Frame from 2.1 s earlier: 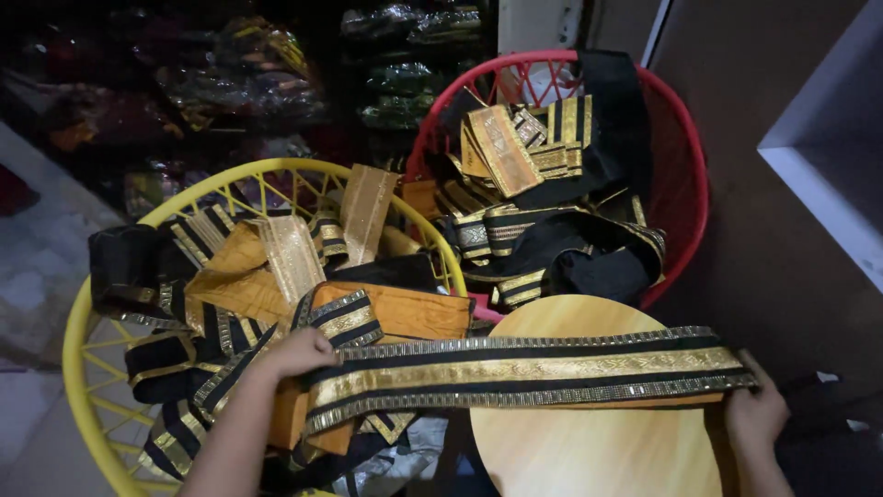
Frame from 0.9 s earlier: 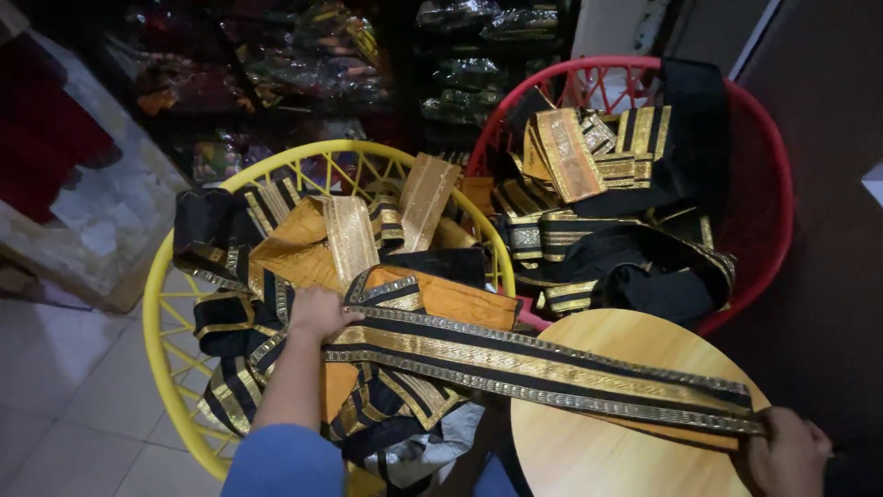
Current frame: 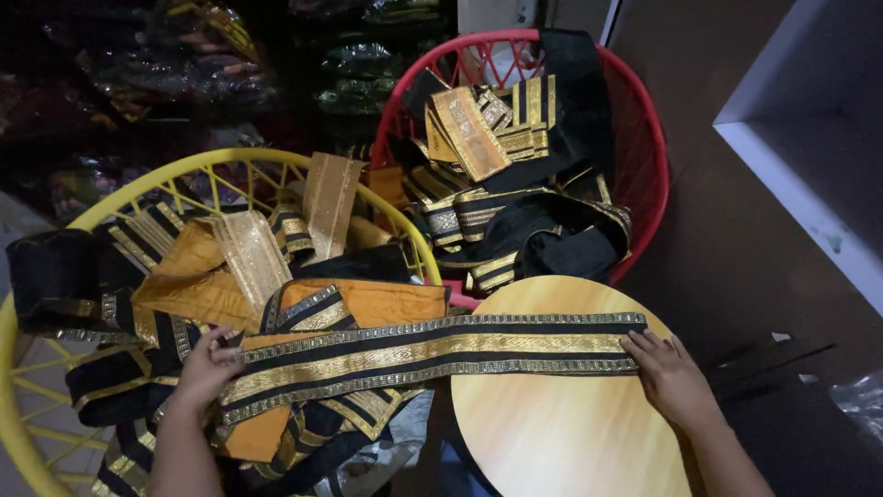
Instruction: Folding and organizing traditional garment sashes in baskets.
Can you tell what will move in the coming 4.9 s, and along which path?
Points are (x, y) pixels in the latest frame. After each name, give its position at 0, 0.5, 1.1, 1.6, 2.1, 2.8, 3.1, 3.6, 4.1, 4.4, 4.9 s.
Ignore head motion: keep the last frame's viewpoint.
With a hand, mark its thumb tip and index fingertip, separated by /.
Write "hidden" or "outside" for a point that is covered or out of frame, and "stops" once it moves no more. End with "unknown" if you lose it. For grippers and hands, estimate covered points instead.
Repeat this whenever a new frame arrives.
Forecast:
black sash with gold stripe and orange lining: (439, 349) (444, 354) (464, 348) (539, 348) (543, 343) (544, 343) (545, 342) (582, 347) (576, 358) (564, 350) (618, 360)
left hand: (245, 360)/(230, 327) (266, 349)/(246, 343) (267, 318)/(273, 310) (540, 312)/(534, 306) (552, 405)/(541, 376) (503, 365)/(472, 344) (464, 343)/(469, 337) (459, 348)/(475, 341) (431, 379)/(419, 389) (576, 395)/(563, 345) (634, 424)/(601, 355)
right hand: (639, 365)/(625, 334) (631, 343)/(636, 316) (605, 347)/(609, 315) (578, 308)/(541, 314) (559, 325)/(553, 324) (577, 330)/(587, 336) (581, 333)/(582, 339) (587, 329)/(596, 332) (559, 350)/(590, 320) (693, 358)/(738, 363) (754, 308)/(773, 319)

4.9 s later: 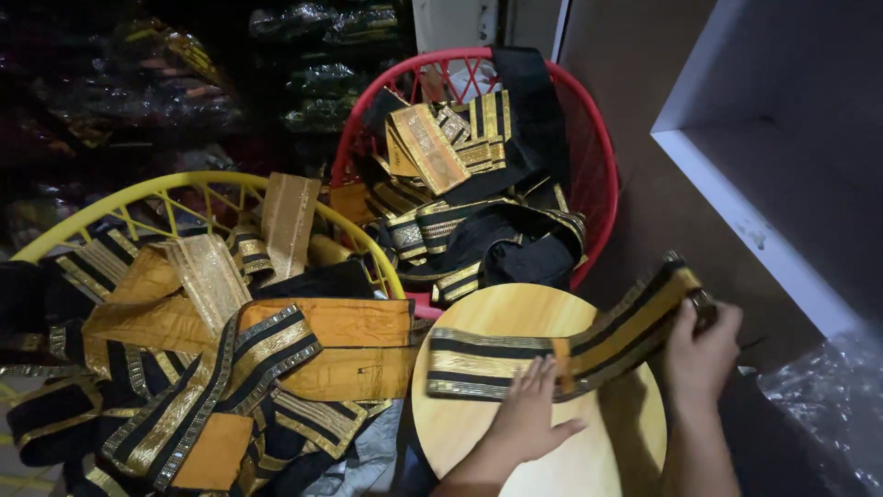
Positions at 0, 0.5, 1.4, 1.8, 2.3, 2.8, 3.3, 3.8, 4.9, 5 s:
black sash with gold stripe and orange lining: (568, 362) (533, 373) (519, 383) (524, 381) (526, 376) (528, 374) (518, 317) (520, 316) (526, 301) (526, 301)
left hand: (583, 422)/(553, 358) (465, 359)/(453, 327) (486, 352)/(475, 344) (477, 433)/(490, 341) (514, 409)/(492, 342) (514, 407)/(488, 348) (494, 327)/(480, 296) (498, 326)/(484, 292) (218, 404)/(159, 385) (223, 403)/(165, 384)
right hand: (684, 306)/(702, 315) (470, 406)/(471, 357) (558, 368)/(565, 346) (559, 438)/(549, 345) (544, 405)/(558, 345) (550, 400)/(559, 351) (537, 332)/(546, 295) (542, 332)/(549, 295) (283, 399)/(252, 373) (274, 400)/(246, 366)

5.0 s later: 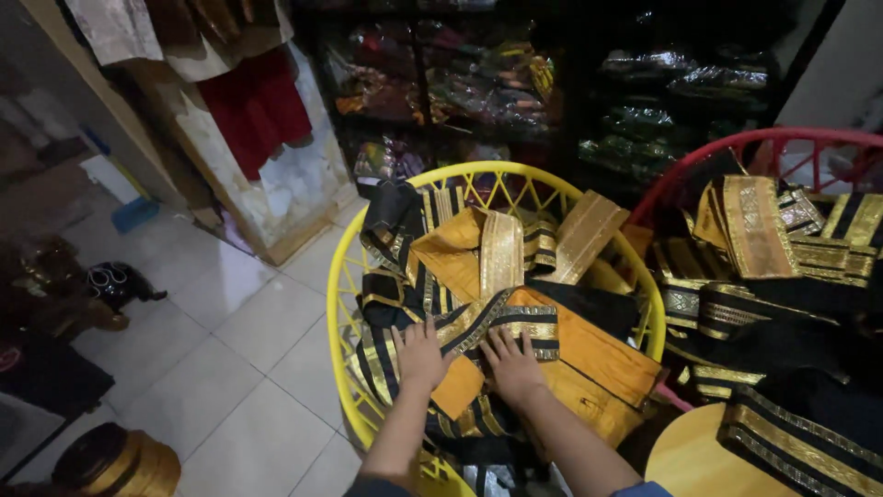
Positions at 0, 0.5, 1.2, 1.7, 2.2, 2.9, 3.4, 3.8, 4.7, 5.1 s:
black sash with gold stripe and orange lining: (473, 327) (493, 323) (666, 380) outside outside outside outside outside outside outside
left hand: (454, 355)/(427, 317) (502, 332)/(486, 300) (697, 374)/(669, 328) outside/(839, 452) outside/(729, 496) outside/(684, 482) (609, 446)/(636, 433) (608, 447)/(605, 436) (613, 455)/(609, 435) (622, 447)/(618, 415)
right hand: (487, 378)/(481, 337) (490, 361)/(501, 310) (709, 370)/(712, 359) outside outside outside outside outside/(760, 483) outside outside

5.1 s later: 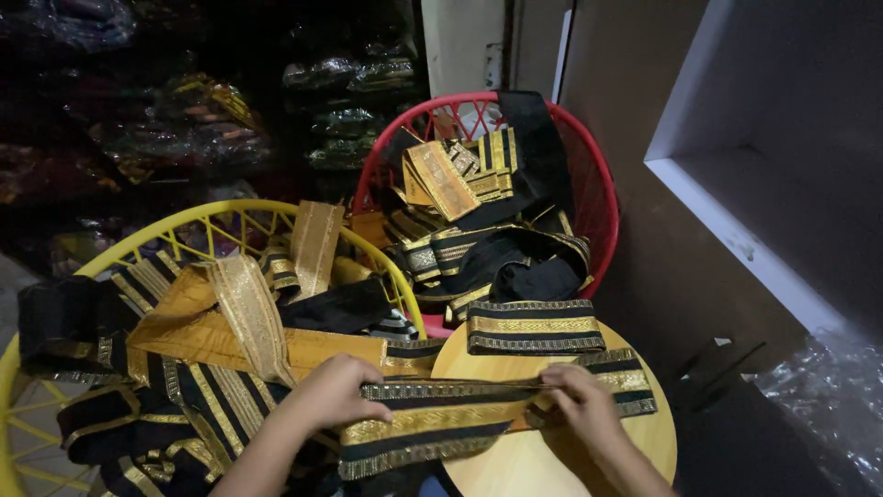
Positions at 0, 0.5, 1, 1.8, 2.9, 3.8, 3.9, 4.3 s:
black sash with gold stripe and orange lining: (476, 411) (489, 382) (469, 389) (481, 387) (538, 393) (529, 396) stops
left hand: (387, 422)/(379, 397) (302, 407)/(277, 405) (268, 390)/(250, 387) (285, 370)/(257, 361) (476, 366)/(465, 341) (401, 387)/(406, 388) (400, 387)/(406, 388) (420, 391)/(388, 366)
right hand: (546, 395)/(539, 381) (680, 352)/(694, 335) (664, 356)/(673, 345) (662, 372)/(674, 356) (516, 400)/(531, 360) (501, 419)/(516, 371) (563, 400)/(580, 374) (653, 416)/(684, 428)

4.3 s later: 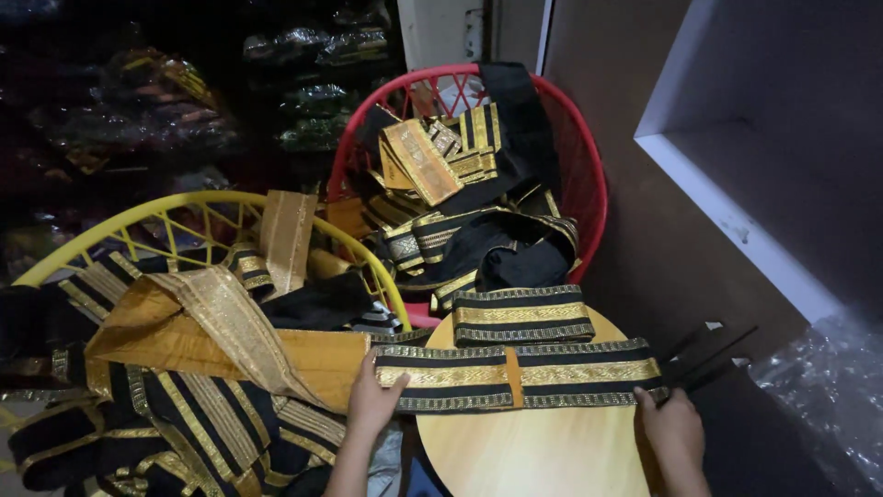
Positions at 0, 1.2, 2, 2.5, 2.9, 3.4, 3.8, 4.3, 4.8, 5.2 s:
black sash with gold stripe and orange lining: (516, 376) (524, 381) (516, 385) (531, 383) (529, 395) (526, 404) (532, 407) (525, 415) (531, 416) (520, 360)
left hand: (405, 376)/(372, 353) (466, 383)/(449, 337) (471, 389)/(431, 354) (457, 404)/(470, 390) (456, 401)/(443, 389) (470, 431)/(438, 391) (499, 459)/(494, 367) (483, 420)/(435, 370) (482, 426)/(466, 395) (474, 360)/(455, 330)
right hand: (639, 390)/(669, 400) (463, 395)/(477, 352) (575, 379)/(588, 354) (609, 401)/(604, 391) (622, 391)/(623, 385) (570, 412)/(610, 369) (586, 447)/(557, 360) (584, 404)/(625, 380) (588, 414)/(587, 387) (580, 352)/(585, 333)

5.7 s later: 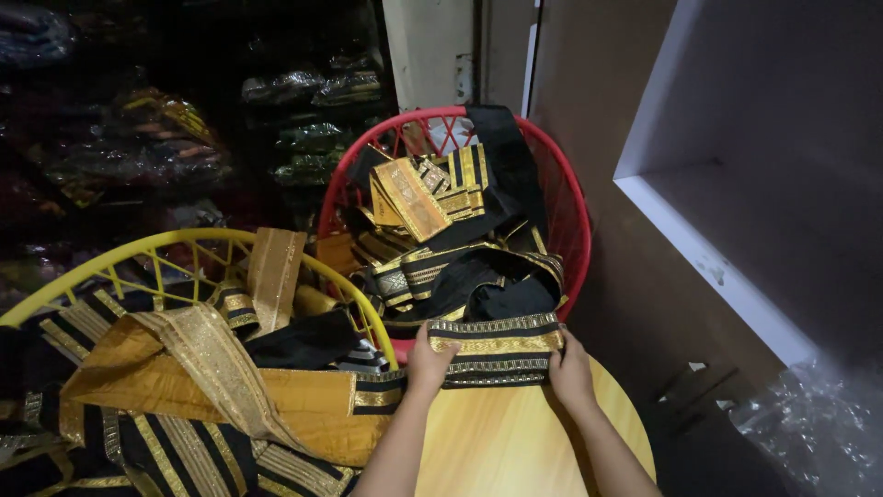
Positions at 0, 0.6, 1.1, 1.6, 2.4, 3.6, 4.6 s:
black sash with gold stripe and orange lining: (494, 345) (500, 344) (506, 351) (503, 354) (477, 358) stops
left hand: (459, 346)/(432, 321) (457, 335)/(425, 317) (502, 391)/(485, 307) (495, 396)/(481, 334) (496, 385)/(482, 348) (459, 397)/(446, 359) (341, 409)/(321, 372)
right hand: (555, 348)/(563, 326) (569, 346)/(566, 331) (520, 352)/(525, 316) (520, 364)/(528, 330) (534, 370)/(538, 347) (532, 360)/(536, 341) (369, 401)/(361, 356)

